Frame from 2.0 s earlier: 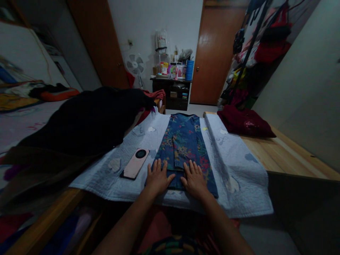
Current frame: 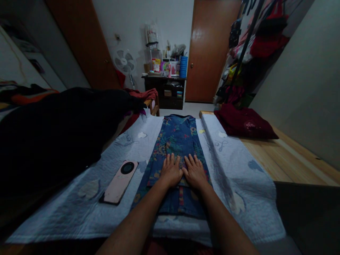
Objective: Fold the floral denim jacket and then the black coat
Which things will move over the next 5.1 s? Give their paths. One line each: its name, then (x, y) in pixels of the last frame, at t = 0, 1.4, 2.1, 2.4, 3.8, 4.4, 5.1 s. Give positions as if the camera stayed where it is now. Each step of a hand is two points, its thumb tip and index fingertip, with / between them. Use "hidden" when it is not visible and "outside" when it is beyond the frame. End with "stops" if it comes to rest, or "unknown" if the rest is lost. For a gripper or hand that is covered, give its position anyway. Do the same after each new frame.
left hand: (182, 170)/(179, 157) (189, 160)/(185, 149) stops
right hand: (183, 168)/(185, 157) (190, 152)/(191, 145) (189, 152)/(192, 144) (189, 145)/(193, 139) (187, 132)/(191, 128) (188, 127)/(192, 125) (189, 134)/(192, 130)

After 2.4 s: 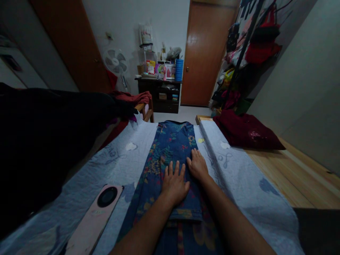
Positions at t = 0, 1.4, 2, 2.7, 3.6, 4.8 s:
right hand: (188, 159)/(192, 150) (185, 142)/(189, 137) (186, 136)/(190, 133) (187, 145)/(191, 140) (190, 170)/(197, 160) (187, 183)/(194, 170)

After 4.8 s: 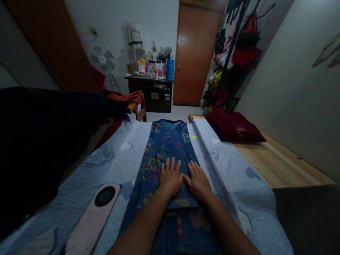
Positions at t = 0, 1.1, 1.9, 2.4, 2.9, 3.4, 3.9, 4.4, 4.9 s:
left hand: (183, 174)/(180, 161) (178, 171)/(175, 160) (177, 171)/(170, 159) (175, 173)/(168, 160) (170, 153)/(171, 145) (171, 152)/(168, 144) (166, 147)/(163, 141) (164, 143)/(160, 138) (163, 140)/(159, 135)
right hand: (183, 176)/(189, 164) (179, 154)/(180, 148) (177, 153)/(173, 145) (173, 156)/(172, 147) stops

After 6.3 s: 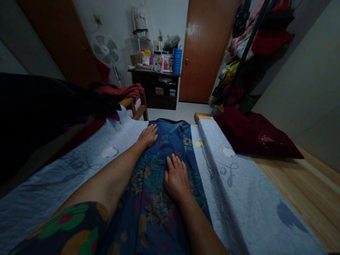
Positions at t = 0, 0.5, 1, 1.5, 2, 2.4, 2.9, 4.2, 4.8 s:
left hand: (157, 135)/(158, 129) (158, 135)/(159, 128) (158, 132)/(156, 126) (151, 125)/(148, 120) (152, 120)/(150, 119) (151, 120)/(151, 121) (150, 121)/(150, 123) (159, 131)/(154, 126) (151, 148)/(155, 143)

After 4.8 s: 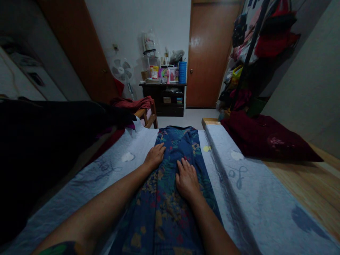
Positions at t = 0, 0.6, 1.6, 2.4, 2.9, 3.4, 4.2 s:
left hand: (163, 153)/(166, 149) (158, 167)/(161, 158) (153, 200)/(153, 183) outside/(175, 224) (166, 254)/(171, 231) outside/(174, 241) outside
right hand: (178, 174)/(178, 161) (178, 174)/(178, 161) (178, 175)/(178, 163) (178, 175)/(178, 164) (172, 208)/(175, 187) (178, 246)/(176, 215) outside/(187, 242)

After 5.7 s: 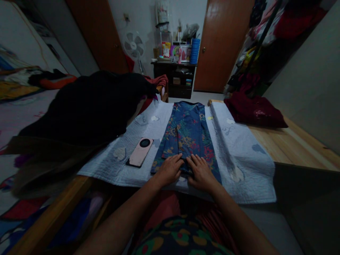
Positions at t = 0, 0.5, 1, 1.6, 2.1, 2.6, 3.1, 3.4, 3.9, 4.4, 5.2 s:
blue floral denim jacket: (187, 137) (187, 137) (187, 136) (187, 136) (186, 136) (187, 136) (186, 138) (187, 137) (188, 134) (188, 128) (188, 126)
left hand: (179, 171)/(185, 164) (183, 171)/(187, 157) (186, 165)/(191, 159) (188, 166)/(194, 159) (189, 165)/(193, 162) (187, 156)/(190, 156) (187, 155)/(190, 156) (187, 157)/(190, 158) (184, 146)/(188, 148) (188, 135)/(190, 136) (191, 130)/(192, 129)
right hand: (192, 178)/(187, 158) (188, 169)/(188, 157) (195, 167)/(188, 158) (200, 169)/(192, 159) (199, 174)/(193, 159) (209, 148)/(204, 153) (187, 126)/(182, 126) (177, 128)/(173, 128) (195, 131)/(192, 130) (218, 146)/(208, 136) (193, 135)/(190, 130)

